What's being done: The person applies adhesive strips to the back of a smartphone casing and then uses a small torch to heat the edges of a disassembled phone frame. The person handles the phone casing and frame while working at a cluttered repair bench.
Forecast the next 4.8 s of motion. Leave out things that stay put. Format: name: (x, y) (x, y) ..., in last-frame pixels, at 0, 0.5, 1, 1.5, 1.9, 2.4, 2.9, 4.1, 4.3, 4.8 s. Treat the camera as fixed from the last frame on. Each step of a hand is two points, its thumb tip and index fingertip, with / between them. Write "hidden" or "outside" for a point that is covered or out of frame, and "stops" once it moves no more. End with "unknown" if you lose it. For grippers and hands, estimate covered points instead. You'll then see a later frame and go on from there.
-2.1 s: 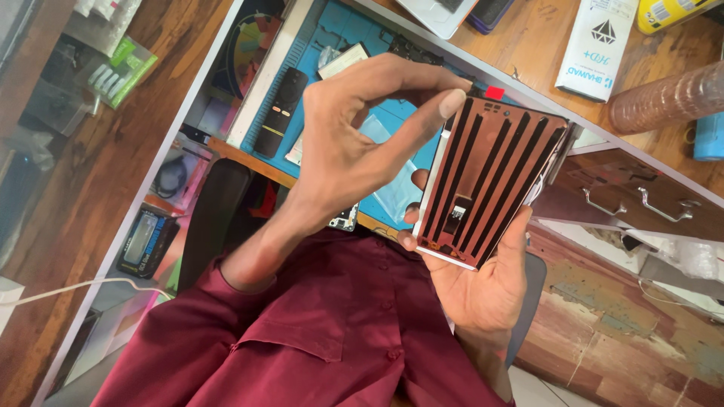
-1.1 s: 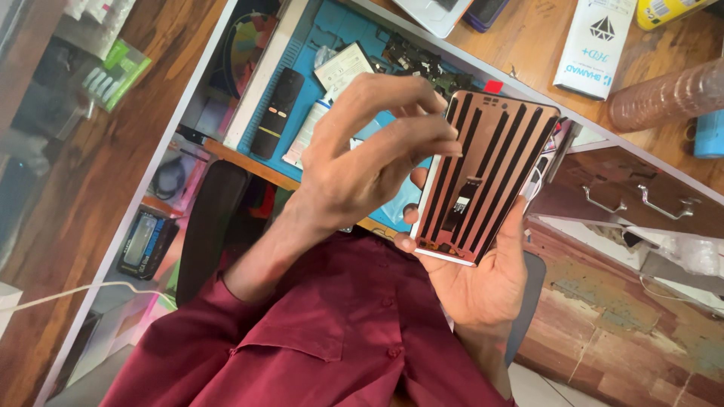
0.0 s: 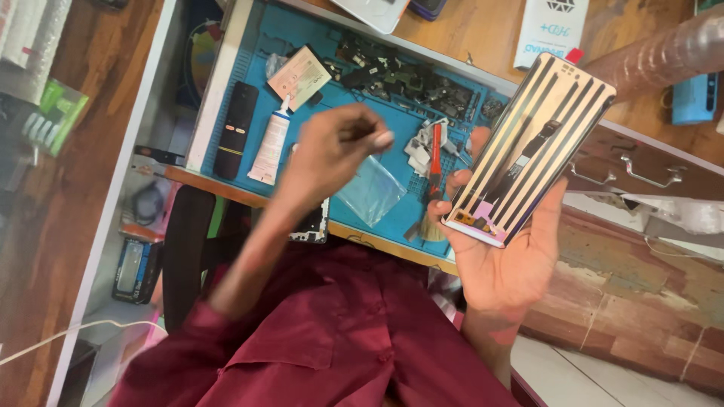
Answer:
copper phone screen panel with black stripes: (529, 150) (514, 162) (536, 143) (570, 160) (567, 160) (566, 161) (560, 155) (546, 139) (545, 136) (536, 132)
white adhesive backing strip: (474, 233) (459, 260) (437, 235) (442, 203) (439, 193) (439, 194) (439, 192) (432, 195) stops
left hand: (398, 146)/(395, 147) (508, 196)/(513, 191) (379, 167)/(371, 154) (436, 251)/(434, 221) (428, 240)/(428, 216) (425, 237)/(427, 214) (425, 237)/(430, 213) (420, 238)/(435, 217) (420, 235)/(436, 214) (420, 228)/(430, 210)
right hand: (566, 186)/(522, 140) (562, 198)/(496, 137) (574, 205)/(521, 113) (608, 246)/(565, 126) (570, 259)/(565, 132) (577, 249)/(566, 131) (574, 247)/(566, 130) (559, 227)/(562, 135) (556, 224)/(557, 135) (558, 219)/(554, 131)

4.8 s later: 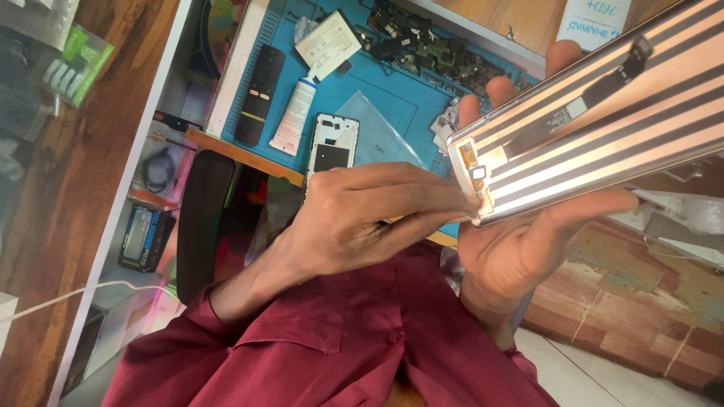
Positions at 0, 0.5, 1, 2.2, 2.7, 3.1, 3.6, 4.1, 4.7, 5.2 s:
left hand: (451, 215)/(468, 195) (453, 220)/(453, 201) (452, 217)/(459, 195) (453, 225)/(459, 199) (451, 224)/(458, 197) (452, 225)/(456, 201) (459, 234)/(460, 209) (461, 228)/(460, 205) (456, 224)/(462, 202) (450, 213)/(453, 190)
right hand: (608, 215)/(607, 120) (596, 216)/(594, 116) (595, 219)/(600, 110) (589, 224)/(597, 116) (589, 227)/(604, 113) (592, 230)/(589, 118) (585, 219)/(586, 115) (596, 225)/(592, 116) (590, 221)/(599, 107) (593, 231)/(588, 113)

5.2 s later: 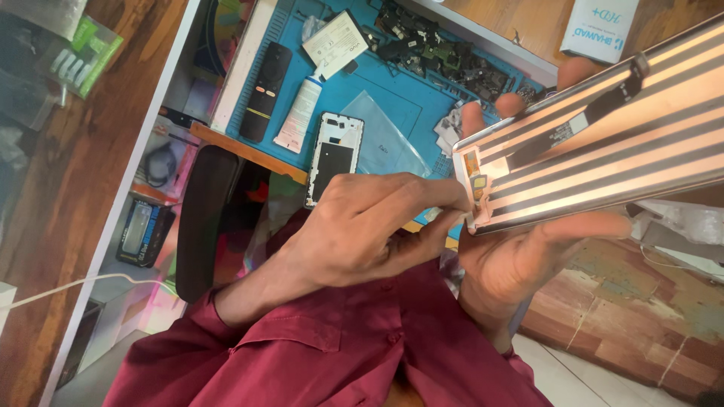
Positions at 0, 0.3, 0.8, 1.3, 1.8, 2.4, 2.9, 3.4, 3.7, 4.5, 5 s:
copper phone screen panel with black stripes: (597, 133) (602, 135) (604, 138) (594, 139) (601, 151) (601, 153) (603, 154) (604, 166) (619, 180) (716, 210) (633, 113)
white adhesive backing strip: (462, 184) (464, 185) (463, 186) (458, 187) (466, 193) (465, 193) (462, 197) (425, 173) (385, 111) hidden hidden
left hand: (456, 217)/(460, 194) (461, 231)/(467, 202) (454, 232)/(462, 206) (454, 233)/(460, 212) (447, 220)/(448, 196) (463, 241)/(464, 219) (441, 204)/(436, 183) (391, 160)/(376, 147) (363, 119)/(359, 113) (568, 173)/(565, 165) (316, 131)/(315, 128)
right hand: (599, 239)/(594, 122) (600, 242)/(598, 125) (599, 243)/(604, 116) (597, 251)/(600, 119) (619, 241)/(601, 122) (625, 251)/(605, 129) (672, 248)/(625, 119) (684, 253)/(626, 119) (674, 257)/(619, 129) (696, 291)/(658, 173) (707, 176)/(624, 91)

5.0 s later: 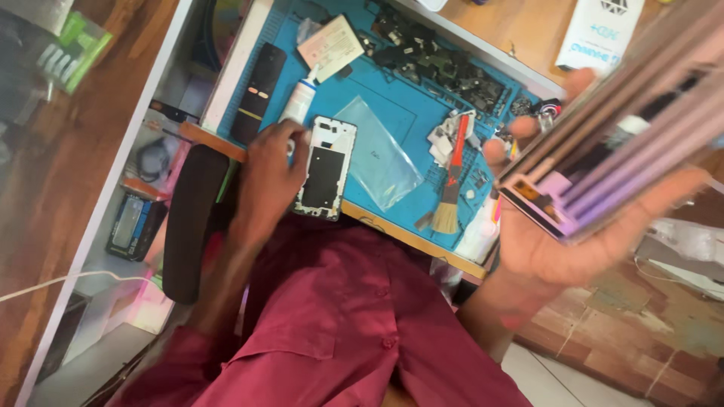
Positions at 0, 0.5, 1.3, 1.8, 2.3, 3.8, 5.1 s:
copper phone screen panel with black stripes: (617, 136) (393, 135) (365, 142) (375, 150) stops
white and black phone frame: (325, 168) (308, 156) (223, 87) (228, 65) (349, 68) (475, 126) (488, 129)
black glue tube with nozzle: (549, 112) (549, 112) (549, 112) (549, 112) (541, 113) (503, 163) (483, 182)
left hand: (310, 139)/(310, 136) (332, 165)/(308, 161) (217, 109)/(221, 104) (231, 107)/(218, 73) (315, 117)/(315, 76) (469, 171)/(473, 163) (484, 190)/(467, 168)
right hand: (699, 184)/(615, 99) (473, 128)/(420, 118) (407, 128)/(399, 119) (526, 128)/(538, 118) (540, 123)/(550, 116) (482, 180)/(519, 166) (480, 207)/(476, 193)

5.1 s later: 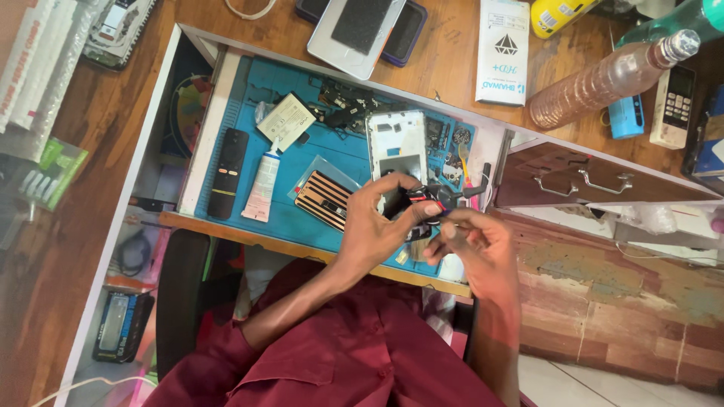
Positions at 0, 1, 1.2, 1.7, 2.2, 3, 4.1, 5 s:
white and black phone frame: (398, 164) (340, 159) (342, 155) (360, 152) (385, 209) (423, 196) (383, 244) (382, 242)
black glue tube with nozzle: (432, 203) (364, 178) (371, 170) (398, 162) (495, 166) (526, 144) (489, 189) (454, 187)
left hand: (437, 210)/(420, 194) (366, 178)/(367, 188) (368, 170)/(371, 182) (393, 178)/(395, 176) (374, 192)/(358, 120) (320, 215)/(359, 129) (393, 217)/(420, 122) (382, 228)/(401, 153)
right hand: (441, 226)/(435, 214) (446, 181)/(449, 173) (428, 179)/(440, 175) (401, 189)/(416, 154) (498, 169)/(517, 145) (530, 155)/(514, 150) (471, 200)/(503, 161) (442, 192)/(467, 150)

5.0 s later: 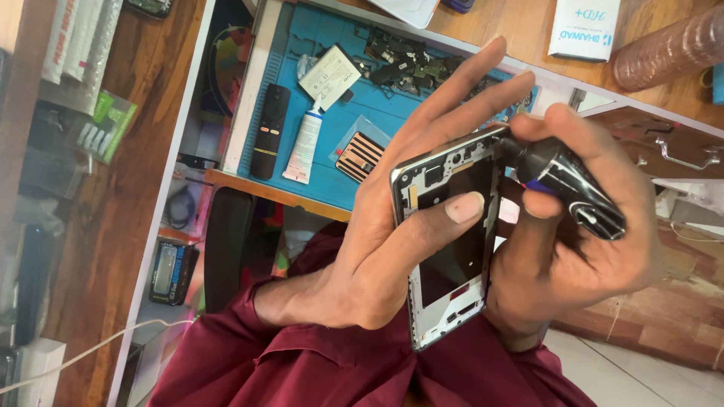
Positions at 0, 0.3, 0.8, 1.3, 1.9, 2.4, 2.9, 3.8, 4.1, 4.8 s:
black glue tube with nozzle: (563, 184) (561, 189) (562, 185) (564, 188) (564, 189) (565, 191) (573, 191) (583, 193) (571, 188) (571, 191)
left hand: (455, 223)/(483, 133) (450, 219)/(481, 123) (470, 210)/(502, 111) (478, 204)/(506, 107) (479, 202)/(508, 105) (472, 205)/(496, 116) (460, 221)/(488, 136) (455, 222)/(480, 140) unknown
right hand: (535, 186)/(562, 133) (534, 184)/(554, 139) (532, 182)/(558, 135) (536, 182)/(561, 139) (540, 181)/(562, 141) (540, 174)/(564, 137) (545, 176)/(570, 141) (558, 202)/(580, 147) (538, 196)/(567, 141) (547, 188)/(570, 148)

